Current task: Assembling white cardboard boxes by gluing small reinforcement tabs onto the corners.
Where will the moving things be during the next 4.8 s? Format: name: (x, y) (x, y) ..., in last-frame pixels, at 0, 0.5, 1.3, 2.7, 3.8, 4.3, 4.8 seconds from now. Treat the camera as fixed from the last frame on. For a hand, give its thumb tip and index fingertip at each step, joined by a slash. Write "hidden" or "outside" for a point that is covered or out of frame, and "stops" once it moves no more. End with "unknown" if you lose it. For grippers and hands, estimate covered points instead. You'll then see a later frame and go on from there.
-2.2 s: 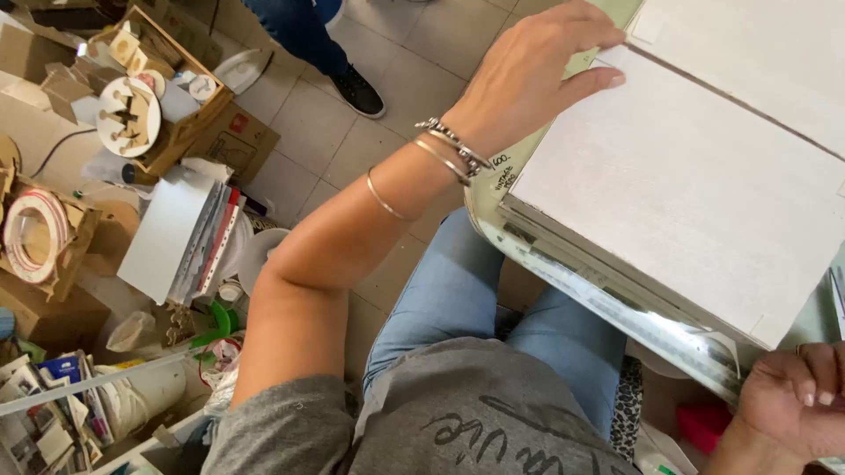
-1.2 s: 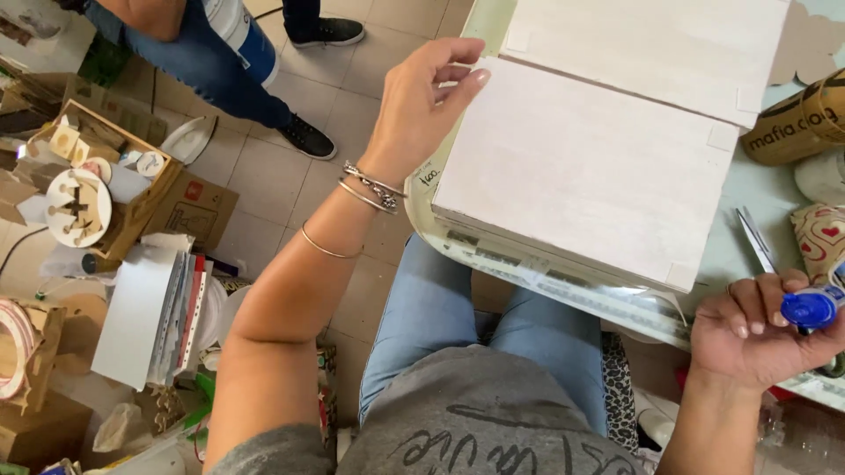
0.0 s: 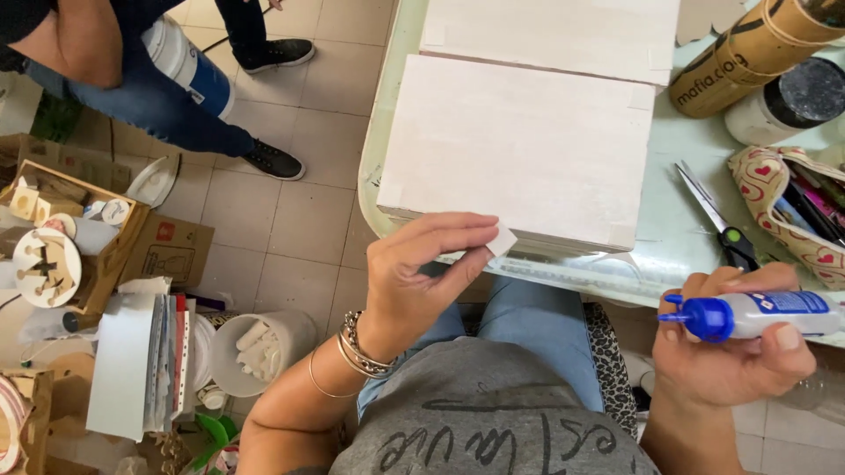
glue bottle with blue cap: (755, 315) (707, 330) (656, 357) (676, 256) (688, 252) stops
black and green scissors: (722, 228) (722, 228) (722, 228) (722, 228) (726, 355) (760, 349) (757, 353)
small white cardboard tab: (502, 239) (566, 287) (570, 280) (603, 301) (667, 298) (711, 315) (716, 323)
left hand: (492, 249)/(494, 234) (552, 286)/(562, 286) (558, 293)/(531, 267) (597, 304)/(603, 294) (661, 305)/(629, 266) (709, 325)/(667, 275) (713, 332)/(674, 280)
right hand: (778, 325)/(733, 300) (659, 330)/(724, 327) (622, 368)/(681, 329) (645, 257)/(695, 252) (635, 399)/(669, 338) (643, 398)/(659, 349) (645, 396)/(662, 350)

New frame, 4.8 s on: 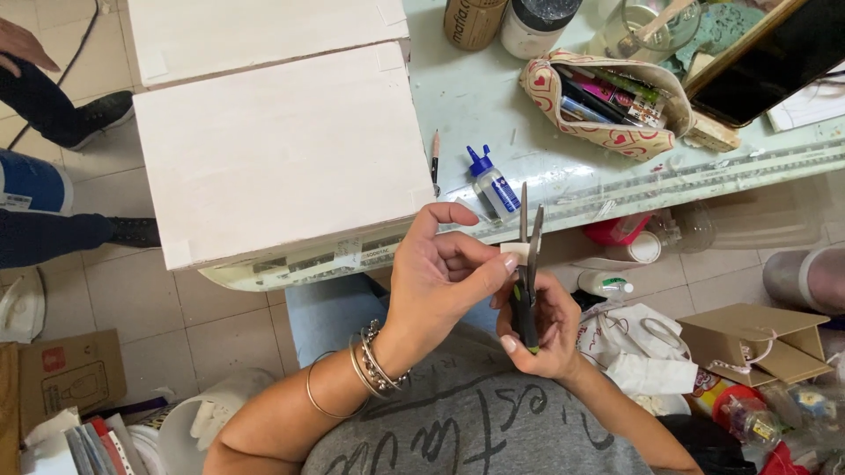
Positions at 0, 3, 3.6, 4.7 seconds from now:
glue bottle with blue cap: (495, 186) (467, 335) (463, 325) (464, 327)
black and green scissors: (526, 277) (471, 198) stops
small white cardboard tab: (515, 252) (357, 284) (363, 287) (367, 284)
left hand: (509, 263)/(474, 224) (348, 295)/(323, 285) (363, 299)/(336, 292) (364, 298)/(342, 294)
right hand: (503, 335)/(507, 285) (471, 337)/(498, 297) stops

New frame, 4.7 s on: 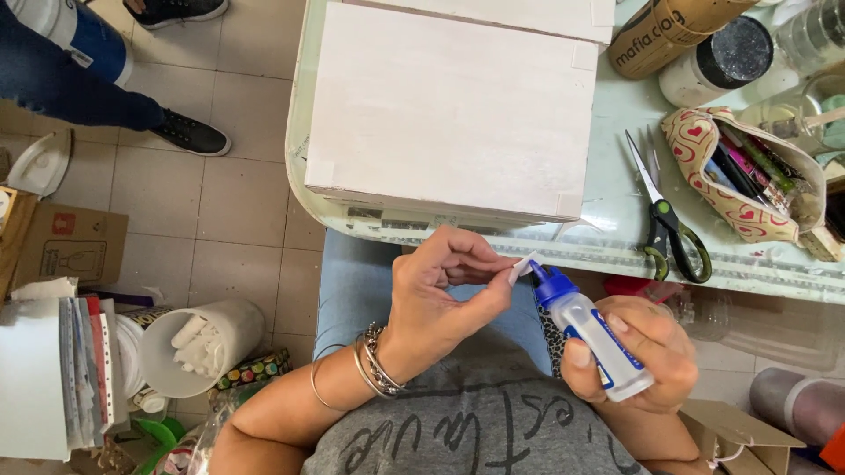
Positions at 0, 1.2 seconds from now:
right hand: (575, 345)/(610, 318) (558, 352)/(597, 324)

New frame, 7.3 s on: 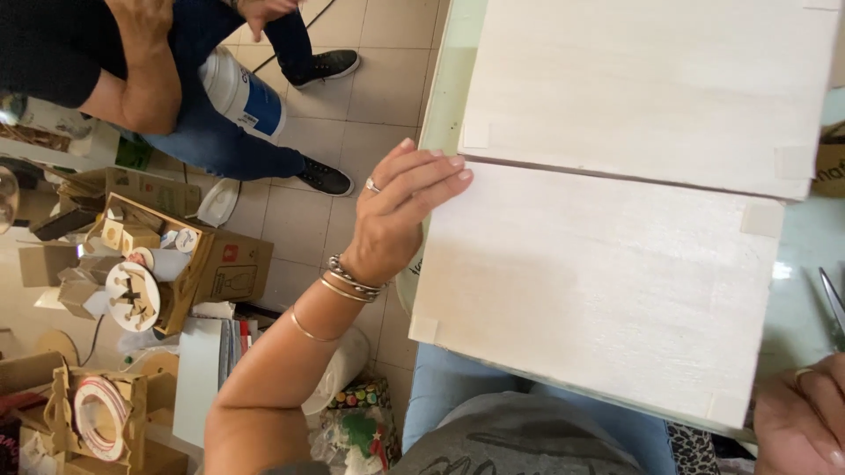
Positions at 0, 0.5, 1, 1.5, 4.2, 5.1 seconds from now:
small white cardboard tab: (759, 218) (759, 218) (772, 203) (800, 209) outside (686, 461)
left hand: (436, 181)/(465, 177) (655, 237)/(707, 218) (728, 202)/(729, 232) (762, 238)/(827, 237) outside outside

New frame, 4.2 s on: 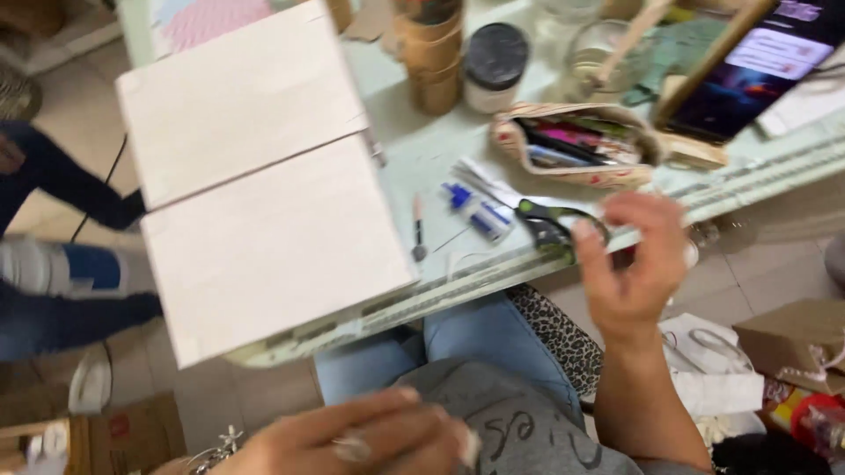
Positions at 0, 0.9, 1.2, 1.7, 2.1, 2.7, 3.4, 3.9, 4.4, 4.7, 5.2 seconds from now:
glue bottle with blue cap: (479, 212) (483, 369) (440, 411) (430, 410) (450, 402) (438, 410) (456, 407) (467, 403) (457, 405) (463, 401) (457, 409)
small white cardboard tab: (469, 446) (310, 340) (327, 347) (334, 361) (341, 366) (341, 365) (345, 355) (355, 345) stops
left hand: outside/(468, 451) (316, 345)/(308, 338) (330, 355)/(325, 345) (335, 369)/(335, 354) (344, 371)/(344, 356) (343, 371)/(345, 354) (346, 366)/(347, 351) (349, 357)/(353, 338) (362, 361)/(364, 345) (356, 363)/(355, 346) (354, 359)/(355, 344)
right hand: (580, 220)/(607, 212) (499, 348)/(518, 326) (449, 405)/(487, 356) (440, 399)/(474, 361) (453, 389)/(480, 349) (446, 393)/(479, 354) (461, 389)/(498, 360) (470, 386)/(500, 353) (461, 391)/(491, 354) (467, 388)/(510, 357) (461, 394)/(497, 356)

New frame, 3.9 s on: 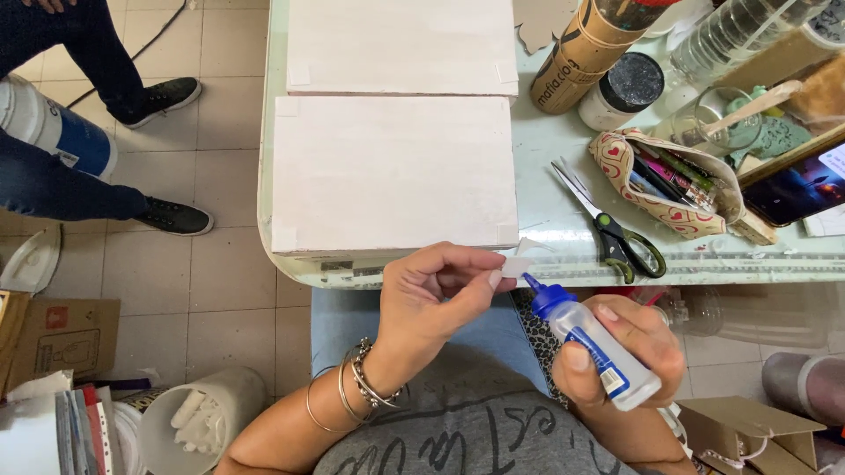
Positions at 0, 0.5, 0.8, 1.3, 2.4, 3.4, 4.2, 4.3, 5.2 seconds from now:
glue bottle with blue cap: (595, 347) (589, 346) (603, 341) (600, 345) (640, 261) (594, 221) stops
small white cardboard tab: (516, 267) (516, 276) (516, 272) (516, 270) (467, 212) (518, 81) (523, 77) (520, 82) (516, 87)
left hand: (496, 278)/(502, 263) (504, 286)/(510, 272) (498, 286)/(505, 270) (496, 282)/(502, 269) (467, 215)/(450, 182) (499, 99)/(504, 99) (516, 94)/(520, 92) (499, 98)/(516, 90) (494, 118)/(513, 94)
right hand: (578, 341)/(608, 321) (570, 343)/(602, 319) (585, 339)/(624, 325) (580, 342)/(617, 320) (624, 269)/(646, 256) (582, 239)/(605, 235) (582, 241)/(607, 238) (584, 242)/(608, 239) (573, 237)/(603, 230)

